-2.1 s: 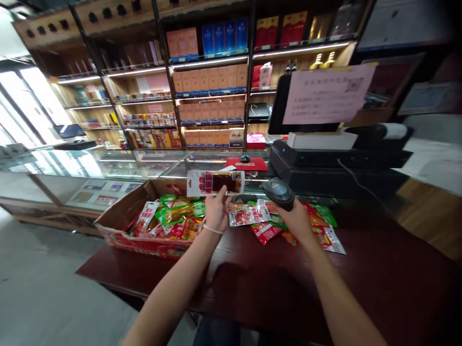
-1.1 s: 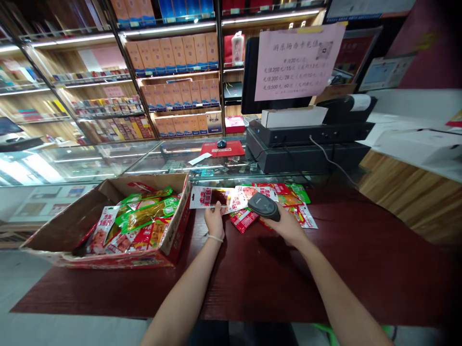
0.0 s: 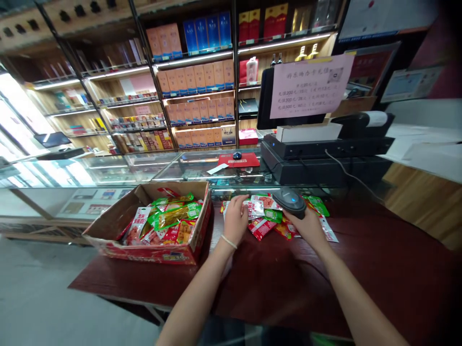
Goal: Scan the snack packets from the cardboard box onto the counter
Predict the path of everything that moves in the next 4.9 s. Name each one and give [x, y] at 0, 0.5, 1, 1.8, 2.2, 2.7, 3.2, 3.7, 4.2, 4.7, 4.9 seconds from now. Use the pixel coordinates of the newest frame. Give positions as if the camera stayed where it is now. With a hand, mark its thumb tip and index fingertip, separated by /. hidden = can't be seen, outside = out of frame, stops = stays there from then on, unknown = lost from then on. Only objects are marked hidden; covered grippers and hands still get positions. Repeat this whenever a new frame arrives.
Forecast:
black handheld barcode scanner: [289, 201] [236, 197] [221, 201] [265, 197] [287, 198] [276, 215] [312, 199] [379, 201] [366, 197] [271, 196] [243, 199]
green snack packet: [178, 213] [178, 213] [177, 215] [208, 183] [237, 196] [238, 204] [240, 201] [298, 217] [307, 214] [323, 223] [323, 223]
left hand: [244, 207]/[250, 197] [181, 208]/[184, 203] [170, 219]/[175, 216] [211, 188]/[210, 187] [244, 201]/[240, 201] [243, 206]/[240, 206] [245, 207]/[244, 208] [301, 221]/[306, 217] [310, 224]/[315, 216] [222, 208]/[226, 201] [186, 215]/[188, 211]
right hand: [283, 211]/[285, 207] [232, 209]/[235, 203] [218, 214]/[221, 209] [260, 208]/[262, 202] [283, 209]/[288, 198] [275, 225]/[275, 214] [303, 207]/[306, 202] [361, 203]/[362, 209] [351, 200]/[348, 205] [266, 208]/[271, 203] [240, 212]/[244, 204]

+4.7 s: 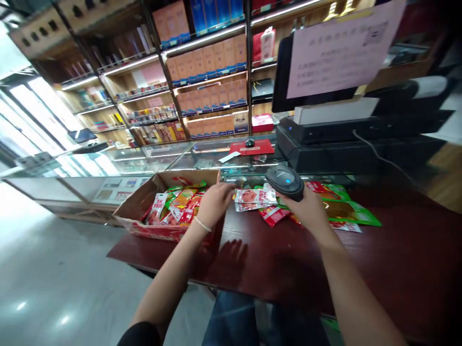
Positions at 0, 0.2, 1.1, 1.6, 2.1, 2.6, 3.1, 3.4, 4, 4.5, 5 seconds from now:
black handheld barcode scanner: [285, 182] [255, 186] [280, 186] [286, 202] [288, 205] [300, 197] [294, 193] [258, 187] [241, 191] [274, 186] [313, 189]
small red and orange snack packet: hidden [202, 201] [232, 176] [253, 196] [253, 197] [255, 209] [256, 207] [256, 207] [256, 207] [256, 207] hidden
long red snack packet: hidden hidden [196, 207] [196, 207] [196, 207] [196, 207] [196, 207] [196, 207] [202, 207] [208, 172] [272, 196]
left hand: [234, 193]/[237, 187] [199, 200]/[201, 197] [220, 172]/[215, 173] [250, 197]/[248, 193] [247, 197]/[245, 193] [265, 215]/[264, 205] [254, 196]/[258, 189] [200, 184]/[202, 182] [209, 207]/[201, 209] [205, 176]/[206, 171] [268, 199]/[264, 194]
right hand: [280, 194]/[285, 189] [251, 198]/[256, 190] [278, 199]/[282, 189] [285, 212]/[287, 197] [286, 214]/[286, 202] [294, 207]/[298, 197] [286, 203]/[290, 193] [253, 200]/[255, 192] [238, 203]/[241, 195] [268, 197]/[272, 191] [304, 198]/[310, 192]

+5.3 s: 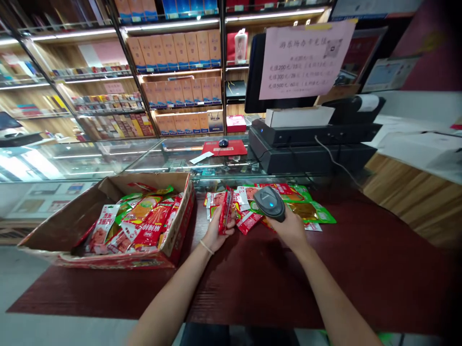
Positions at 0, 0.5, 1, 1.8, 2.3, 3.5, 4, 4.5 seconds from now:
black handheld barcode scanner: [269, 203] [268, 207] [258, 217] [277, 202] [266, 197] [184, 196] [231, 193] [281, 196]
long red snack packet: [227, 210] [228, 205] [230, 206] [235, 215] [228, 217] stops
red and orange snack packet with green trim: [142, 210] [142, 210] [142, 210] [142, 210] [142, 210] [141, 211] [184, 182] [222, 196]
left hand: [221, 204]/[234, 212] [228, 211]/[228, 206] [225, 213]/[224, 208] [236, 226]/[238, 215] [219, 225]/[227, 213] [133, 208]/[136, 204] [175, 190]/[180, 183] [229, 199]/[220, 191]
right hand: [266, 214]/[271, 204] [265, 219]/[270, 206] [259, 229]/[259, 215] [271, 213]/[278, 201] [257, 210]/[260, 202] [182, 211]/[187, 201] [228, 207]/[233, 198] [279, 209]/[285, 200]

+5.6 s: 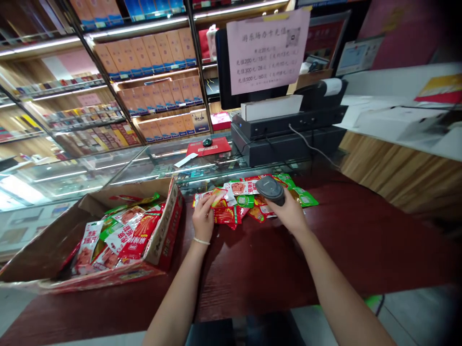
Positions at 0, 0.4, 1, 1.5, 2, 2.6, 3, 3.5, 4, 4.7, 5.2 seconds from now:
black handheld barcode scanner: [271, 189] [274, 189] [268, 186] [188, 191] [155, 190] [165, 188] [210, 180] [259, 185] [252, 199] [264, 190] [253, 188]
red and orange snack packet with green trim: [214, 198] [250, 212] stops
red snack packet: [126, 199] [126, 199] [126, 199] [126, 199] [126, 198] [134, 185] [175, 180] [223, 193] [223, 196] stops
left hand: [212, 206]/[217, 197] [253, 233]/[256, 218] [237, 220]/[242, 209] [133, 217]/[131, 207] [121, 202]/[119, 190] [120, 192]/[126, 189] [152, 187]/[158, 184] [216, 199]/[216, 197] [217, 203]/[217, 202] [236, 217]/[229, 201] [220, 205]/[221, 190]
right hand: [266, 201]/[272, 192] [269, 198]/[275, 188] [260, 197]/[269, 188] [185, 207]/[193, 192] [154, 204]/[161, 192] [163, 203]/[170, 190] [207, 195]/[212, 182] [255, 195]/[260, 184] [250, 210]/[253, 201] [259, 200]/[263, 191] [246, 200]/[251, 190]

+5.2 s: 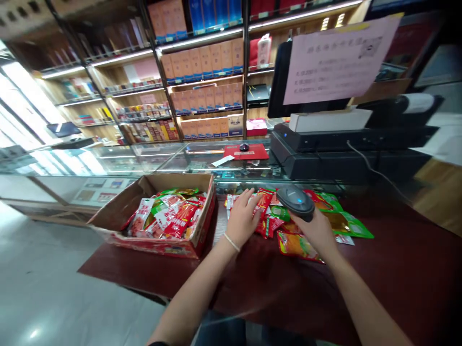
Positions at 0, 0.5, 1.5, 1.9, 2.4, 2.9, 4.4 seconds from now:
black handheld barcode scanner: [295, 201] [229, 185] [245, 187] [293, 186] [289, 200] [282, 207] hidden
red snack packet: [180, 218] [180, 218] [183, 187] [245, 188] [242, 206] [242, 203] [250, 207]
left hand: [259, 210]/[262, 196] [180, 202]/[182, 198] [178, 194]/[176, 188] [239, 189]/[232, 181] [241, 207]/[250, 205] [244, 208]/[242, 203] [256, 213]/[257, 198]
right hand: [286, 211]/[292, 202] [225, 198]/[228, 190] [242, 199]/[246, 188] [286, 197]/[291, 190] [285, 210]/[290, 203] [278, 218]/[283, 204] unknown

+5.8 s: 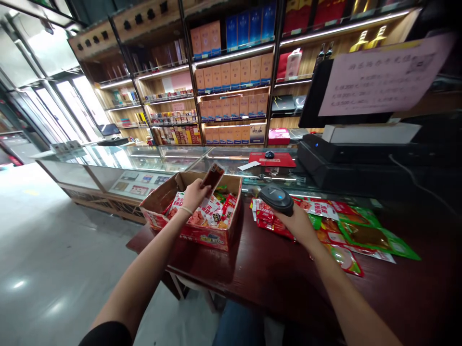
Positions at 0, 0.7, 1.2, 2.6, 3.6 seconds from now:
black handheld barcode scanner: [276, 199] [354, 205] [335, 216] [410, 216] [262, 198]
white and red snack packet with clear back: [211, 181] [294, 207] [285, 213] [353, 232] [339, 238]
left hand: [209, 186]/[206, 188] [294, 210]/[292, 208] [279, 215]/[277, 214] [352, 255]/[353, 243] [199, 200]/[199, 197]
right hand: [272, 210]/[274, 203] [348, 215]/[358, 210] [333, 227]/[338, 215] [397, 222]/[404, 222] [260, 210]/[261, 204]

